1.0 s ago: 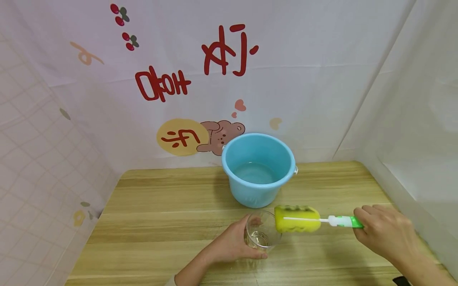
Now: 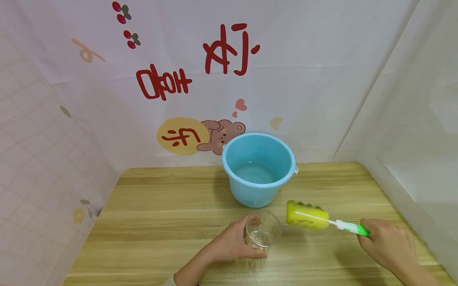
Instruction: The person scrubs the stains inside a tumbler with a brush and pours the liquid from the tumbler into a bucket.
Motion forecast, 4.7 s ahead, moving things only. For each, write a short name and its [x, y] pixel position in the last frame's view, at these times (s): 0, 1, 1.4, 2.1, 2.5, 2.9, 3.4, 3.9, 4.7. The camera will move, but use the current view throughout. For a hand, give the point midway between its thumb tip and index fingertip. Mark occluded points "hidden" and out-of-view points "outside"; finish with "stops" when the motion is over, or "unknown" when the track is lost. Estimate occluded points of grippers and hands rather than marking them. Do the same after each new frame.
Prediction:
right hand: [376, 238] [375, 243] [372, 242] [371, 243] [369, 243] [367, 243] [360, 239] [356, 240] [352, 219]

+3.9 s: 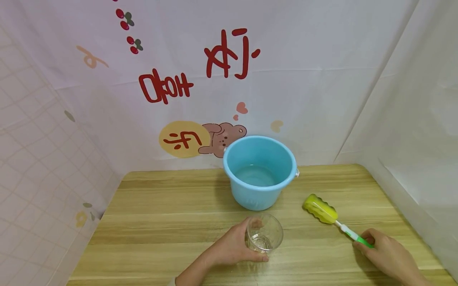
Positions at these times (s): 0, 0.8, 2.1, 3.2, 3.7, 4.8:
yellow sponge brush with green handle: [351, 234] [392, 264] stops
right hand: [359, 243] [354, 222] [329, 188] [297, 172] [294, 170] [292, 172]

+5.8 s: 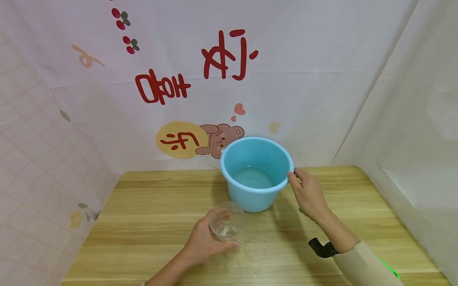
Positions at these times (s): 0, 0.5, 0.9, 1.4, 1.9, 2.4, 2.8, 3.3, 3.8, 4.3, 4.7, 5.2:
clear glass tumbler: [227, 224] [210, 219] [199, 211] [194, 200] [192, 189] [197, 181] [200, 175] [204, 170] [207, 166] [212, 161] [214, 158] [216, 158]
left hand: [233, 228] [217, 221] [204, 209] [198, 197] [197, 187] [201, 178] [204, 172] [209, 167] [212, 164] [214, 157] [218, 156] [218, 156]

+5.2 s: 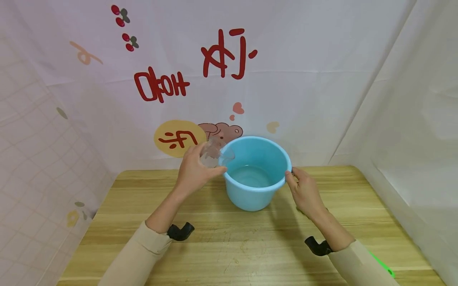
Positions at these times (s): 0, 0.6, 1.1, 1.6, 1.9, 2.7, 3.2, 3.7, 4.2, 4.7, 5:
clear glass tumbler: [215, 156] [218, 155] [221, 153] [222, 153] [223, 153] [225, 154] stops
left hand: [217, 154] [220, 154] [224, 153] [225, 154] [226, 154] [227, 156] stops

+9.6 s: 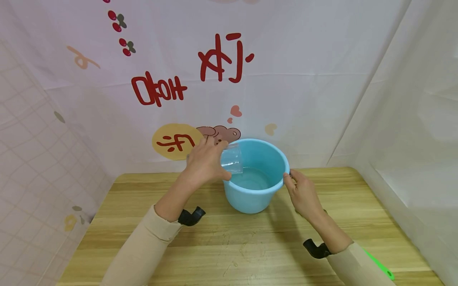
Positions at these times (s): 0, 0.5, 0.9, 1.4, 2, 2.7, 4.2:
clear glass tumbler: [228, 159] [229, 160] [230, 159] [231, 160] [230, 160] [227, 159] [219, 160]
left hand: [229, 160] [230, 161] [230, 161] [231, 162] [231, 161] [228, 160] [220, 160]

